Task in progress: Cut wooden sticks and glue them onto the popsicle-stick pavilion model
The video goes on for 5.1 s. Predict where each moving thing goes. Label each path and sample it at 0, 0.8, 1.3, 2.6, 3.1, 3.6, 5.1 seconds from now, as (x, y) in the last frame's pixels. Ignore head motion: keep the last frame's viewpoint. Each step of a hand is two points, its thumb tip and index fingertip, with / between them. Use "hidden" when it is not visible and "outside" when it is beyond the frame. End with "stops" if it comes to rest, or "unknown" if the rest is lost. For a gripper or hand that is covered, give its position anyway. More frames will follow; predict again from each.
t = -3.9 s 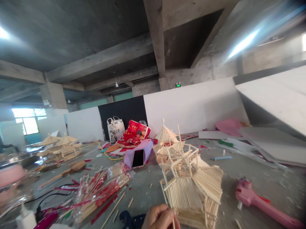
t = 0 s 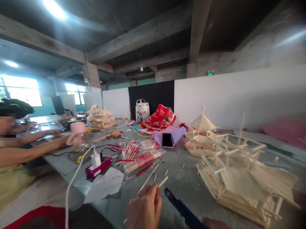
dark blue cutting pliers: hidden hidden hidden (191, 211) (194, 213) (200, 225) (206, 227)
long wooden stick: (151, 195) (159, 200) (162, 191) (161, 189) (162, 188) (164, 194) (167, 192)
left hand: (155, 191)/(160, 188) (160, 200)/(165, 187) (158, 197)/(163, 188) (157, 191)/(160, 198) (157, 196)/(159, 196) (159, 200)/(162, 200) (161, 195)/(165, 200)

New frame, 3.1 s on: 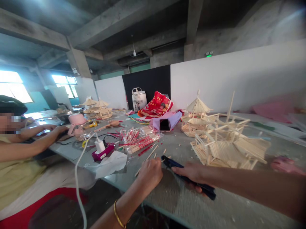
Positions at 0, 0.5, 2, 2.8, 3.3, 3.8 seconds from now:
dark blue cutting pliers: (185, 175) (189, 181) (193, 182) (187, 190) (190, 189) (192, 187)
long wooden stick: (161, 162) (162, 166) (165, 165) (158, 151) hidden hidden
short cut wooden stick piece: hidden hidden hidden (207, 170) (210, 172) (183, 154)
left hand: (157, 169)/(159, 168) (158, 171)/(161, 171) (160, 168)/(163, 171) (159, 151)/(157, 152) (211, 169)/(199, 168) (181, 157)/(178, 160)
right hand: (173, 166)/(186, 181) (176, 172)/(190, 189) (180, 169)/(191, 187) (192, 195)/(199, 199) unknown

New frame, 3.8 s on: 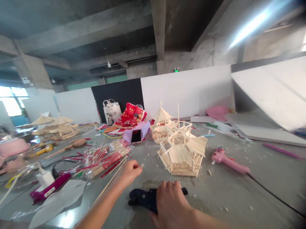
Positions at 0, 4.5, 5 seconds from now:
dark blue cutting pliers: (152, 199) (137, 169) (137, 169)
short cut wooden stick piece: (142, 166) (172, 153) (172, 153)
left hand: (143, 168)/(141, 173) (170, 154)/(166, 158) (171, 154)/(167, 158)

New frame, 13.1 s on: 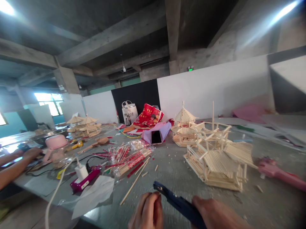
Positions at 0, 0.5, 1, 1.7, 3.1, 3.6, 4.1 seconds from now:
dark blue cutting pliers: hidden (178, 190) (182, 197) (175, 195) (159, 187) stops
short cut wooden stick piece: hidden (158, 182) (158, 181) (159, 187) (202, 168) (207, 162) (204, 161)

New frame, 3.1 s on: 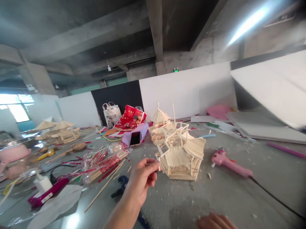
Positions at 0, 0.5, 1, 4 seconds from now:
pink hot glue gun: (230, 164) (230, 164) (230, 164) (195, 162)
short cut wooden stick piece: (159, 165) (166, 159) (165, 159) (151, 170)
left hand: (160, 162)/(157, 164) (167, 159)/(162, 160) (168, 157)/(161, 157) (151, 166)/(152, 172)

